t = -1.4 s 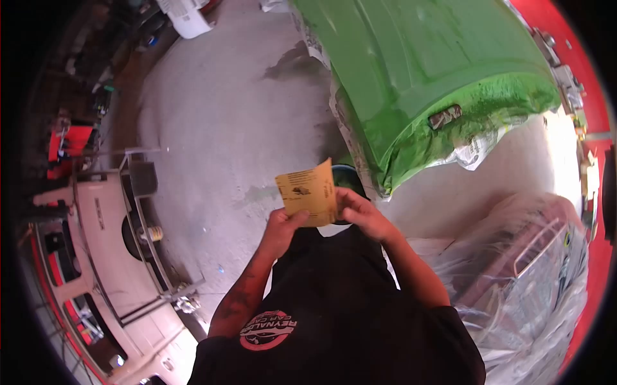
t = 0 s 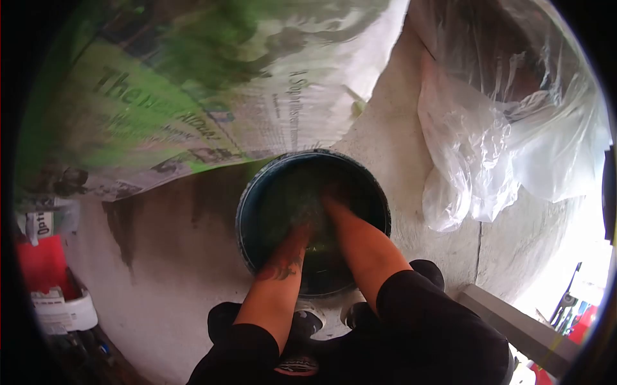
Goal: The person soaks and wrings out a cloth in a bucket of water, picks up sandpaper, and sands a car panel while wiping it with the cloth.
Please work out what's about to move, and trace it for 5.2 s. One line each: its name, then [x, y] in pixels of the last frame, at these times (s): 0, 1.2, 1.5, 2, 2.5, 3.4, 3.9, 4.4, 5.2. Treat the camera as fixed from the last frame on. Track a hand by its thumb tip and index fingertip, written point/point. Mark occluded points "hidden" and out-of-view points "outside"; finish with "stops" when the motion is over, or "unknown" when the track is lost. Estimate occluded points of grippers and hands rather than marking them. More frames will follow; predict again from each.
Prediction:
sandpaper sheet, dark with yellow backing: hidden hidden hidden hidden [398, 336] [133, 376] outside outside outside
yellow-green cloth: hidden [289, 233] [325, 249] [160, 312] [63, 333] hidden hidden hidden hidden
small black rectangular sanding block: hidden hidden hidden hidden [157, 278] [157, 278] [157, 278] [185, 274] [175, 357]
left hand: [327, 223]/[321, 206] [285, 240]/[282, 235] [302, 286]/[323, 275] outside/[87, 351] unknown
right hand: [320, 189]/[325, 180] [331, 210]/[335, 203] [345, 215]/[313, 217] [90, 326]/[86, 294] [415, 350]/[440, 323] outside outside outside outside

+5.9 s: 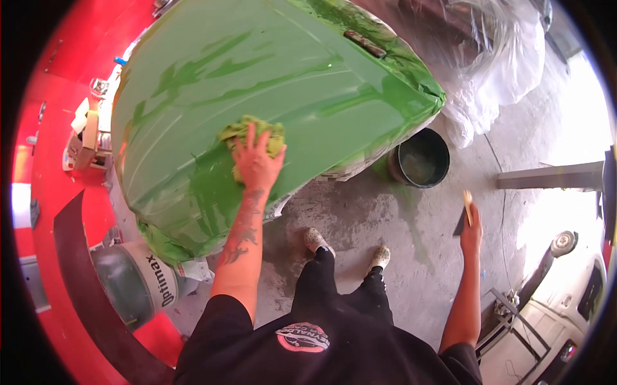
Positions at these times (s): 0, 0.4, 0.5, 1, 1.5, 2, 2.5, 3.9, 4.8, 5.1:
sandpaper sheet, dark with yellow backing: [466, 212] [268, 148] [255, 162] [293, 149] [341, 124] [306, 143] [258, 177] [344, 149] [397, 120] [413, 115]
yellow-green cloth: [253, 142] [318, 114] [309, 112] [215, 153] [215, 155] [215, 156] [214, 166] hidden [193, 200] hidden
left hand: [285, 152]/[266, 131] [319, 128]/[312, 105] [308, 126]/[302, 101] [240, 172]/[212, 139] unknown
right hand: [467, 216]/[471, 203] [278, 182]/[277, 160] [259, 195]/[257, 175] [270, 168]/[284, 139] [317, 130]/[337, 109] [284, 160]/[298, 129] [235, 212]/[238, 178] [318, 166]/[333, 138] [368, 126]/[390, 113] [388, 113]/[412, 108]

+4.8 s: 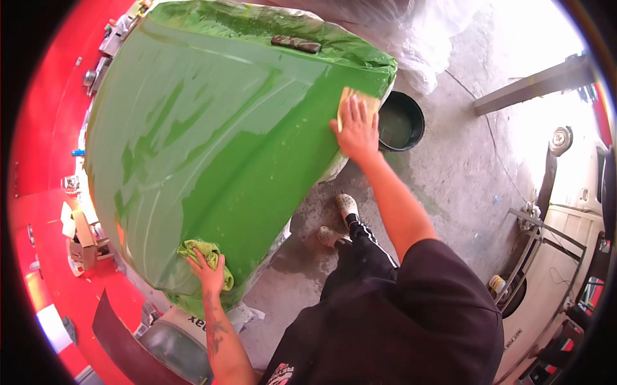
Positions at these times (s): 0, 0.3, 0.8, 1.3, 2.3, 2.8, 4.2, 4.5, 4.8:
sandpaper sheet, dark with yellow backing: [358, 108] [371, 95] [367, 99] [316, 132] [222, 219] [254, 180] [242, 276] [277, 228] [248, 269]
right hand: [332, 127]/[348, 103] [346, 104]/[367, 88] [347, 113]/[364, 93] [294, 157]/[301, 125] [212, 239]/[207, 214] [235, 198]/[238, 171] [249, 303]/[232, 286] [274, 248]/[267, 227] [261, 291]/[241, 280]

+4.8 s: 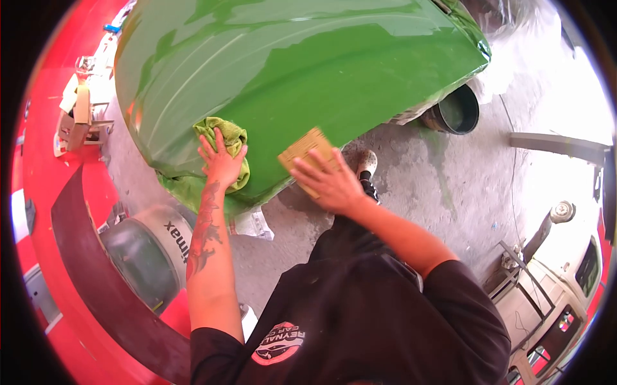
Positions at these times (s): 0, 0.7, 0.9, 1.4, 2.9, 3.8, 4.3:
sandpaper sheet, dark with yellow backing: [308, 159] [356, 133] [382, 126] [406, 98] [389, 72] [452, 54] [453, 51]
yellow-green cloth: hidden hidden hidden hidden [219, 152] [246, 124] [245, 126]
right hand: [310, 192]/[294, 169] [357, 165]/[343, 140] [374, 156]/[366, 128] [375, 112]/[378, 89] [359, 75]/[377, 57] [430, 45]/[446, 41] [432, 46]/[445, 40]

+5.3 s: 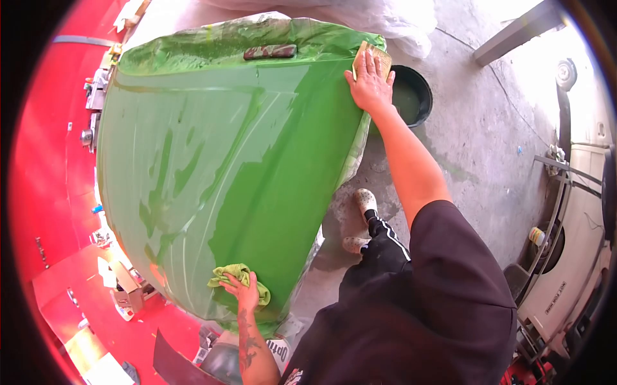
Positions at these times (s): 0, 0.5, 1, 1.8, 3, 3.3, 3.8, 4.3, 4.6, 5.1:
sandpaper sheet, dark with yellow backing: [372, 63] [365, 74] [307, 189] [273, 289] [292, 302] [295, 301] [297, 299] [296, 295] [296, 301] [292, 303]
yellow-green cloth: [240, 282] [240, 282] [241, 282] [237, 297] stops
right hand: [347, 74]/[363, 54] [338, 88]/[356, 64] [292, 219]/[290, 189] [270, 292]/[264, 284] [285, 306]/[282, 297] [289, 303]/[286, 297] [289, 303]/[288, 295] [293, 298]/[290, 289] [290, 303]/[284, 293] [290, 306]/[283, 293]

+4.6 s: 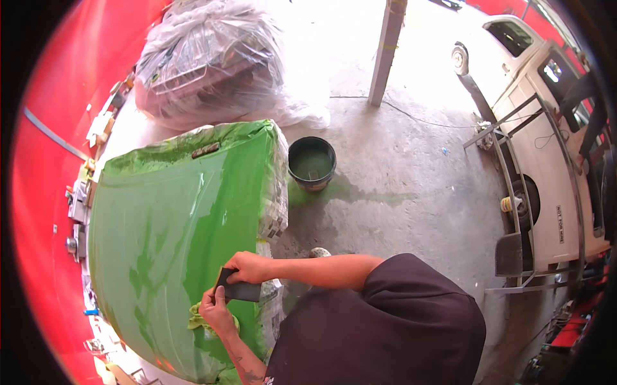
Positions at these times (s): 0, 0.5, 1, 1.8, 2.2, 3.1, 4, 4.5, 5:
sandpaper sheet, dark with yellow backing: [237, 286] [233, 285] [196, 289] [230, 282] hidden hidden hidden hidden [248, 244]
yellow-green cloth: [203, 320] [203, 320] [203, 320] [211, 312] [201, 285] hidden hidden hidden [209, 334]
left hand: [217, 287]/[220, 288] [231, 290]/[246, 287] [207, 300]/[219, 294] [225, 305]/[207, 308] [205, 286]/[190, 285] unknown
right hand: [230, 283]/[226, 278] [229, 283]/[224, 275] [220, 310]/[198, 267] [242, 295]/[224, 280] [233, 330]/[221, 317] [223, 232]/[219, 213] [259, 328]/[240, 313] [256, 280]/[245, 259] [246, 269]/[237, 245]

